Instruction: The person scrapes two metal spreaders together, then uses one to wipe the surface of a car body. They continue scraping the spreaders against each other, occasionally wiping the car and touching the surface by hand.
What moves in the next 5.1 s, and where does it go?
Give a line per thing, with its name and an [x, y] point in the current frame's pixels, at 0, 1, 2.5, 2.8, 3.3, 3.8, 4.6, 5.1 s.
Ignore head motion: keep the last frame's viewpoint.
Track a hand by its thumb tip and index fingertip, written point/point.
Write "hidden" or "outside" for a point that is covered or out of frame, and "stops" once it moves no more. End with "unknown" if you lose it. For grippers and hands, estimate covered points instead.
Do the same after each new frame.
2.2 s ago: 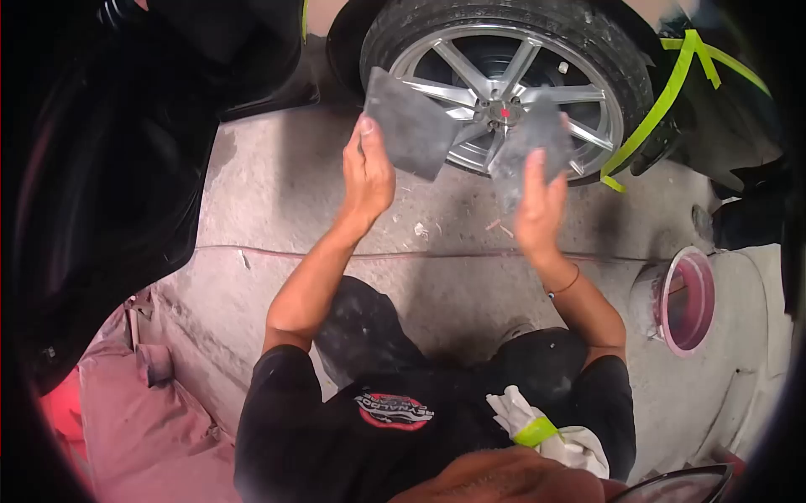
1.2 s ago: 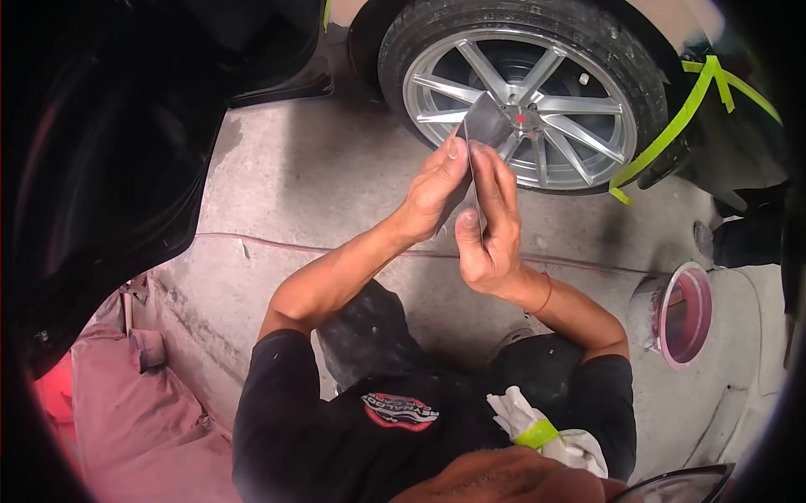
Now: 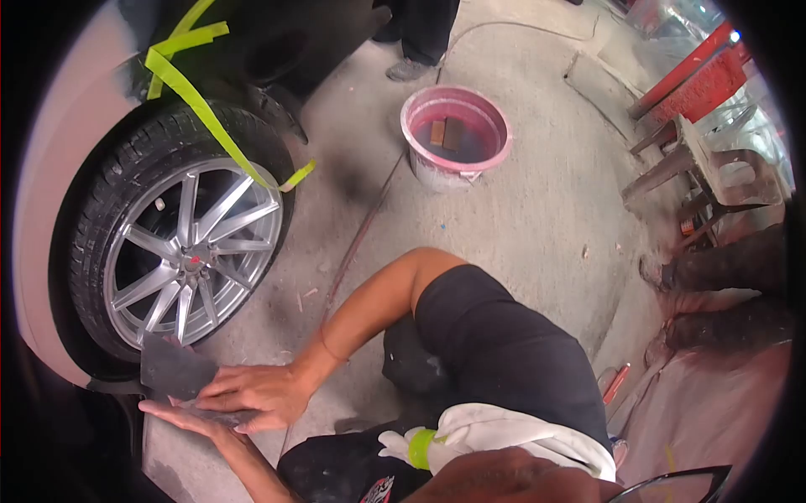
metal spreader: [174, 368] [199, 381] [144, 490] [145, 437] [130, 350] [129, 362] [127, 304] [94, 393]
metal spreader: [214, 411] [210, 322] [175, 375] [122, 361] [165, 333] [165, 351] [121, 340] [132, 275]
left hand: [145, 404]/[157, 367] [220, 385]/[170, 371] [134, 476]/[127, 455] [131, 416]/[147, 404] [122, 424]/[136, 413] [142, 394]/[143, 391] [128, 409]/[148, 391] [122, 421]/[129, 411]
right hand: [248, 434]/[200, 404] [190, 321]/[191, 351] [165, 377]/[179, 356] [159, 390]/[133, 353] [129, 322]/[133, 319] [122, 344]/[140, 324] [109, 264]/[103, 278] [106, 230]/[102, 198]

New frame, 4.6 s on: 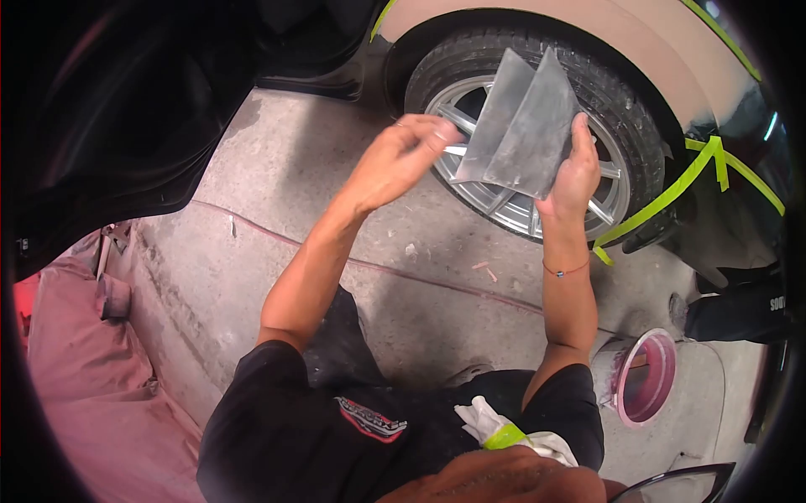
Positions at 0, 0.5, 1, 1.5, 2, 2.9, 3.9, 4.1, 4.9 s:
metal spreader: [539, 130] [432, 64] [507, 114] [535, 96] [514, 96] [499, 124] [460, 145] [451, 157] [437, 177]
metal spreader: [495, 113] [565, 137] [524, 195] [534, 179] [517, 188] [441, 144] [407, 181] [404, 187] [407, 199]
left hand: [447, 125]/[444, 142] [409, 102]/[413, 110] [456, 139]/[428, 154] [441, 119]/[448, 107] [412, 99]/[426, 109] [442, 121]/[453, 106] [404, 118]/[459, 130] [403, 127]/[455, 129] [408, 150]/[454, 147]
right hand: [583, 118]/[557, 99] [612, 119]/[628, 106] [543, 129]/[530, 127] [579, 109]/[564, 100] [547, 124]/[538, 115] [498, 127]/[517, 94] [462, 141]/[481, 115] [449, 155]/[458, 127] [438, 178]/[439, 149]

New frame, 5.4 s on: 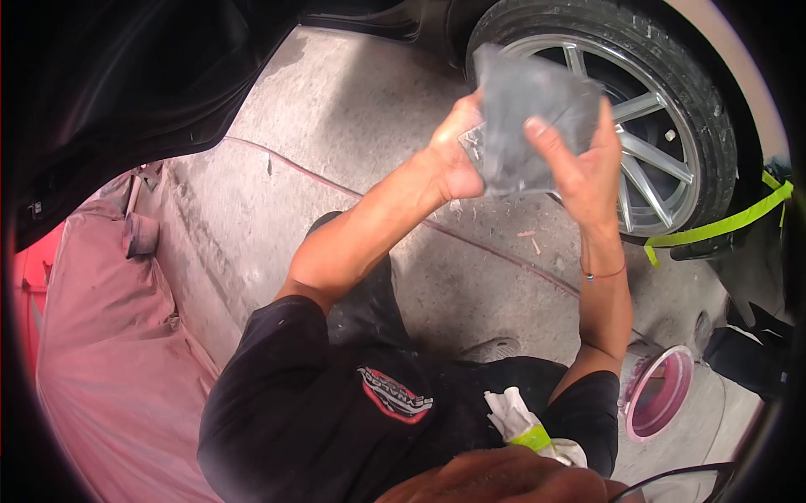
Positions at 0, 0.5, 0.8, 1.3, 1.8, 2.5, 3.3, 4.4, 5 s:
metal spreader: [531, 123] [519, 142] [513, 153] [514, 160] [501, 134] [494, 146] [524, 130] [501, 156] [526, 135]
metal spreader: [472, 146] [476, 167] [476, 177] [480, 123] [482, 57] [499, 48] [448, 125] hidden [463, 157]
left hand: [493, 86]/[537, 94] [495, 108]/[547, 131] [496, 113]/[546, 132] [505, 112]/[554, 132] [395, 34]/[504, 37] [394, 40]/[505, 28] [418, 32]/[522, 65] [488, 87]/[542, 122] [480, 85]/[530, 106]
right hand: [535, 120]/[551, 88] [520, 143]/[530, 112] [515, 150]/[523, 118] [514, 159]/[525, 123] [516, 130]/[534, 100] [512, 141]/[535, 110] [526, 134]/[549, 95] [504, 167]/[510, 131] [524, 137]/[539, 104]

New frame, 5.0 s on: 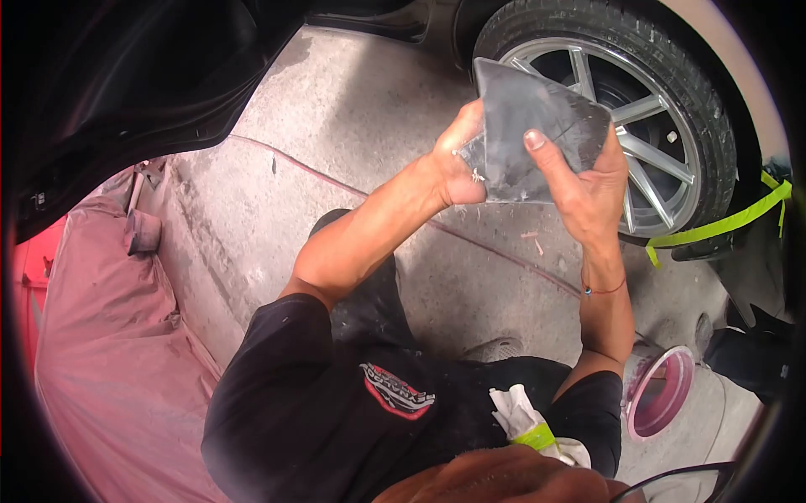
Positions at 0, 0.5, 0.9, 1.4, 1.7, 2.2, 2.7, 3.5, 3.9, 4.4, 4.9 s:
metal spreader: [536, 133] [616, 110] [573, 124] [528, 139] [510, 152] [522, 142] [618, 119] [593, 111] [596, 106] [598, 118] [555, 125]
metal spreader: [474, 155] [514, 135] [490, 153] [467, 161] [555, 102] [467, 159] [519, 156] [505, 124] [500, 128] [510, 149] [484, 139]
left hand: [491, 85]/[538, 107] [489, 56]/[562, 84] [475, 65]/[554, 90] [467, 77]/[542, 102] [467, 67]/[557, 96] [479, 93]/[535, 96] [507, 79]/[571, 112] [514, 108]/[543, 93] [497, 74]/[558, 88] [477, 57]/[563, 107] [437, 50]/[565, 94]
right hand: [535, 135]/[548, 104] [632, 103]/[653, 92] [574, 117]/[589, 88] [529, 140]/[540, 103] [514, 152]/[528, 108] [523, 143]/[541, 104] [635, 121]/[634, 82] [598, 110]/[608, 81] [593, 104]/[612, 81] [601, 112]/[612, 89] [558, 125]/[577, 98]

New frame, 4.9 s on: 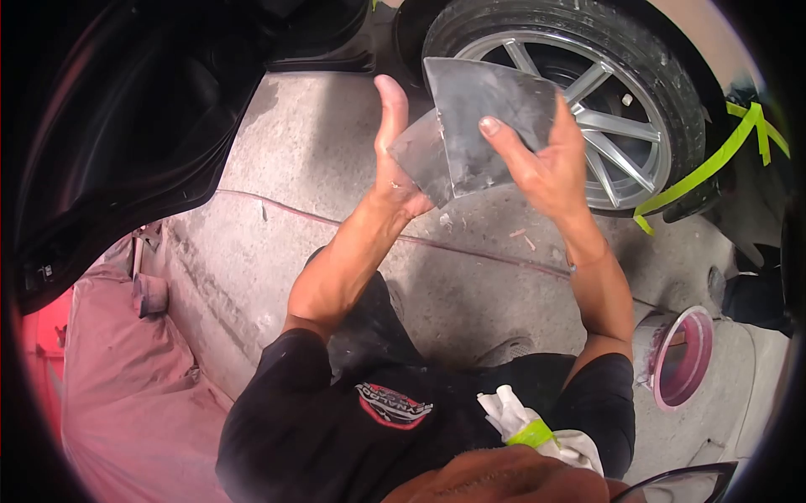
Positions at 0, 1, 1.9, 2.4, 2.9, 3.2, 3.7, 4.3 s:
metal spreader: [489, 123] [395, 174] [383, 197] [386, 186] [383, 185] [400, 205] [383, 213] [376, 190]
metal spreader: [423, 156] [408, 89] [406, 107] [404, 106] [407, 90] [410, 105] [424, 116] [417, 113]
left hand: [363, 85]/[490, 90] [333, 73]/[425, 56] [300, 93]/[434, 61] [299, 98]/[431, 63] [299, 82]/[424, 48] [324, 74]/[444, 66] [327, 77]/[463, 77] [308, 92]/[444, 68]
right hand: [489, 123]/[506, 91] [407, 225]/[377, 156] [387, 232]/[355, 172] [370, 220]/[363, 151] [408, 215]/[369, 159] [436, 235]/[376, 185] [394, 254]/[361, 182] [369, 229]/[355, 160]

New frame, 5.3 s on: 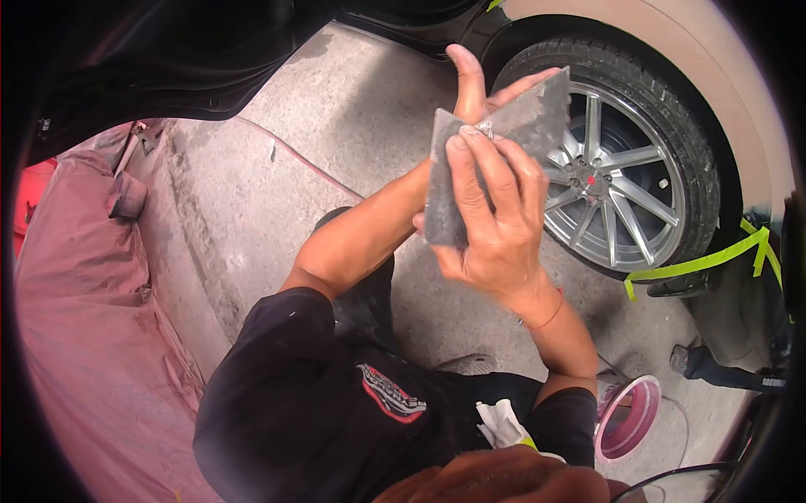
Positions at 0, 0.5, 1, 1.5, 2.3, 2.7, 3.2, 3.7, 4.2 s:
metal spreader: [451, 182] [474, 188] [467, 192] [469, 193] [473, 187] [473, 179] [496, 156] [503, 150] [499, 165]
metal spreader: [529, 116] [510, 104] [508, 101] [507, 103] [503, 111] [503, 94] [499, 97] [501, 90] [500, 98]
left hand: [436, 46]/[555, 80] [432, 52]/[556, 82] [488, 45]/[552, 71] [410, 46]/[541, 62] [436, 48]/[541, 81] [401, 42]/[538, 57] [408, 47]/[523, 68] [407, 50]/[520, 68] [428, 35]/[544, 70]
right hand: [437, 213]/[462, 139] [457, 235]/[453, 163] [455, 234]/[459, 166] [453, 239]/[459, 167] [471, 219]/[469, 158] [471, 211]/[466, 143] [488, 169]/[487, 125] [502, 156]/[491, 118] [500, 203]/[500, 135]

